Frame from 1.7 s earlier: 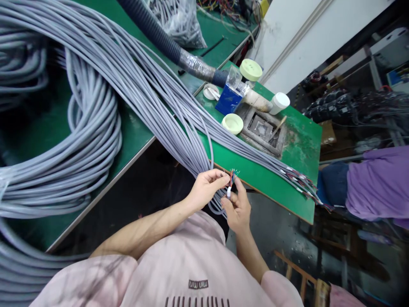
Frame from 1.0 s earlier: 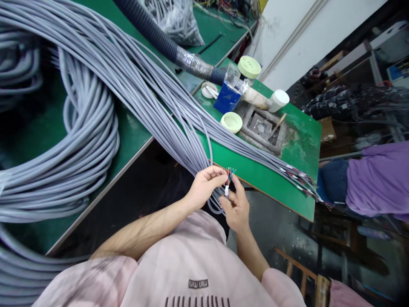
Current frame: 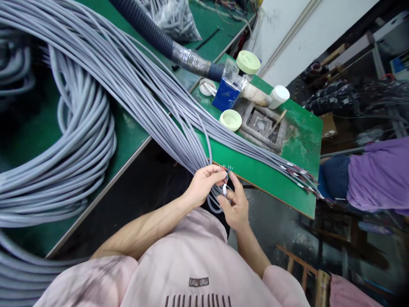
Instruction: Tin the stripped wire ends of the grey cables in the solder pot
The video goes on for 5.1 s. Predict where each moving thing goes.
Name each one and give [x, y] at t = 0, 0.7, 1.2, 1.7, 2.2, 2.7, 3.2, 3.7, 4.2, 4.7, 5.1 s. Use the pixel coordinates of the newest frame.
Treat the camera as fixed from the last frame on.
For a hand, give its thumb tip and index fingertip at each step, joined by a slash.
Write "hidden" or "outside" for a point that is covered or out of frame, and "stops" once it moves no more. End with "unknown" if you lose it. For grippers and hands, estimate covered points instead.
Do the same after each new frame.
grey cable with stripped wire ends: [220, 209] [221, 210] [221, 210] [223, 210] [224, 210] [224, 210] [224, 211] [223, 216] [230, 215] [235, 208] [235, 200]
left hand: [228, 172]/[225, 175] [230, 174]/[226, 178] [232, 177]/[228, 182] [233, 177]/[229, 183] [233, 178]/[228, 181] [231, 178]/[227, 181] [231, 177]/[228, 182] [229, 181]/[227, 184] [238, 194]/[235, 190] [242, 171]/[237, 170] [242, 157]/[234, 161]
right hand: [219, 196]/[229, 172] [219, 194]/[231, 171] [222, 190]/[228, 173] [226, 190]/[232, 183] [224, 194]/[230, 186] [226, 191]/[232, 185] [224, 194]/[229, 186] [225, 195]/[230, 187] [236, 187]/[239, 181] [237, 185]/[241, 178] [230, 179]/[232, 170]

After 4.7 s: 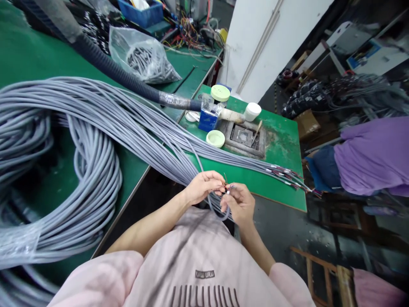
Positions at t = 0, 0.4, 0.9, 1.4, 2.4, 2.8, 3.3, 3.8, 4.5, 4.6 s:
grey cable with stripped wire ends: [226, 215] [224, 208] [225, 202] [226, 201] [233, 187] [232, 184] [228, 162] [232, 162] [229, 163] [228, 163]
left hand: [225, 184]/[223, 183] [223, 172]/[219, 176] [221, 164]/[217, 168] [218, 167]/[217, 167] [219, 178]/[223, 162] [214, 160]/[213, 153] [222, 159]/[221, 162] [225, 166]/[226, 162] [225, 163]/[224, 163] [224, 162]/[223, 163]
right hand: [225, 195]/[227, 189] [220, 191]/[220, 183] [222, 182]/[222, 174] [222, 179]/[222, 173] [224, 157]/[224, 157] [220, 155]/[221, 154] [225, 162]/[226, 163] [230, 164]/[229, 166] [226, 164]/[225, 167] [226, 164]/[224, 167]

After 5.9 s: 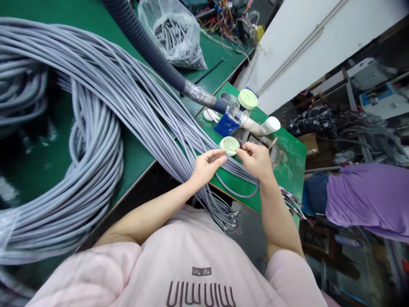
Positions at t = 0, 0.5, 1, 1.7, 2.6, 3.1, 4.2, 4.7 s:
grey cable with stripped wire ends: [247, 196] [248, 201] [248, 197] [245, 185] [266, 178] [265, 178] hidden hidden
left hand: [227, 158]/[226, 155] [236, 157]/[233, 157] [235, 165]/[234, 159] [227, 181]/[231, 178] [226, 180]/[232, 176] [226, 180]/[232, 176] [240, 182]/[239, 175] [242, 196]/[237, 194]
right hand: [237, 149]/[243, 158] [237, 155]/[240, 164] [240, 148]/[244, 157] [233, 144]/[234, 146] [262, 148]/[263, 148] [261, 148]/[262, 149] [242, 223]/[236, 218] [300, 212]/[290, 204]

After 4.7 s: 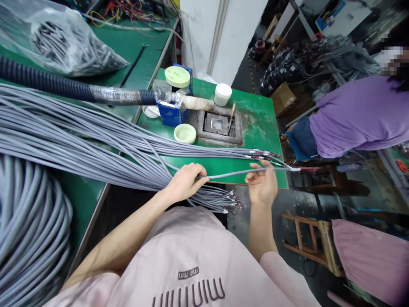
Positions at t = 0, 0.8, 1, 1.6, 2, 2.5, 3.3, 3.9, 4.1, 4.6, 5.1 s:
grey cable with stripped wire ends: [236, 173] [209, 192] [207, 186] [203, 186] [211, 207] [205, 175] [218, 174] [220, 170] [220, 170] [230, 160] [231, 156]
left hand: [208, 178]/[205, 178] [204, 179]/[201, 182] [193, 171]/[188, 173] [189, 168]/[186, 171] [197, 180]/[195, 181] [196, 175]/[195, 178] [182, 166]/[182, 161] [182, 170]/[184, 168] stops
right hand: [265, 168]/[257, 164] [207, 190]/[202, 196] [204, 190]/[202, 195] [200, 188]/[195, 188] [200, 178]/[192, 180] [202, 176]/[200, 182] [189, 139]/[198, 147] [189, 131]/[192, 134] [189, 132]/[192, 134] [218, 122]/[221, 125] [222, 124]/[223, 124]

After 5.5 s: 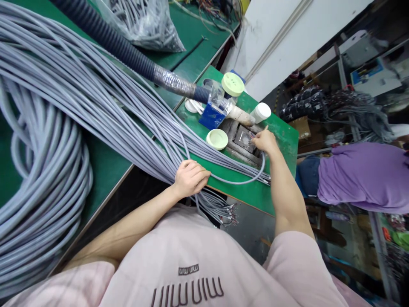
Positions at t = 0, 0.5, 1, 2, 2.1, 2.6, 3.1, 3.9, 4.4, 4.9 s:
grey cable with stripped wire ends: [257, 177] [256, 176] [259, 189] [235, 203] [237, 205] [235, 191] [234, 199] [226, 217] [228, 218] [226, 213]
left hand: [207, 176]/[211, 175] [207, 176]/[211, 174] [208, 175]/[211, 174] [231, 180]/[233, 186] [232, 181]/[235, 187] [237, 188]/[236, 187] [234, 186]/[231, 184] [225, 193]/[227, 197] [228, 195]/[227, 199] [225, 179]/[226, 183]
right hand: [252, 141]/[252, 142] [251, 141]/[252, 141] [251, 144]/[254, 151] [230, 195]/[225, 200] [231, 193]/[225, 199] [235, 180]/[237, 181] [236, 179]/[233, 181] [230, 179]/[227, 180] [236, 177]/[234, 184] [229, 195]/[220, 191]

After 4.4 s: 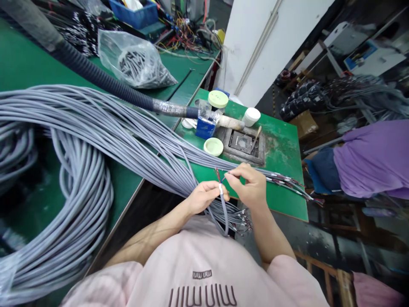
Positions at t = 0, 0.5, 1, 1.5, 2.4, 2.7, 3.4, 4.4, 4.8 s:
grey cable with stripped wire ends: [225, 211] [224, 208] [253, 174] [245, 161] [242, 159] [241, 158] [241, 170] [259, 154] [258, 152]
left hand: [221, 190]/[225, 196] [217, 177]/[221, 182] [213, 177]/[217, 172] [211, 178]/[213, 171] [211, 177]/[212, 172] [211, 178]/[212, 173] [212, 178]/[213, 173] [214, 178]/[217, 170] [215, 178]/[218, 169]
right hand: [227, 174]/[227, 181] [226, 193]/[216, 190] [238, 142]/[232, 140] [223, 133]/[219, 134] [218, 132]/[215, 134] [216, 132]/[214, 135] [220, 142]/[217, 142] [253, 130]/[250, 131] [254, 131]/[251, 132]

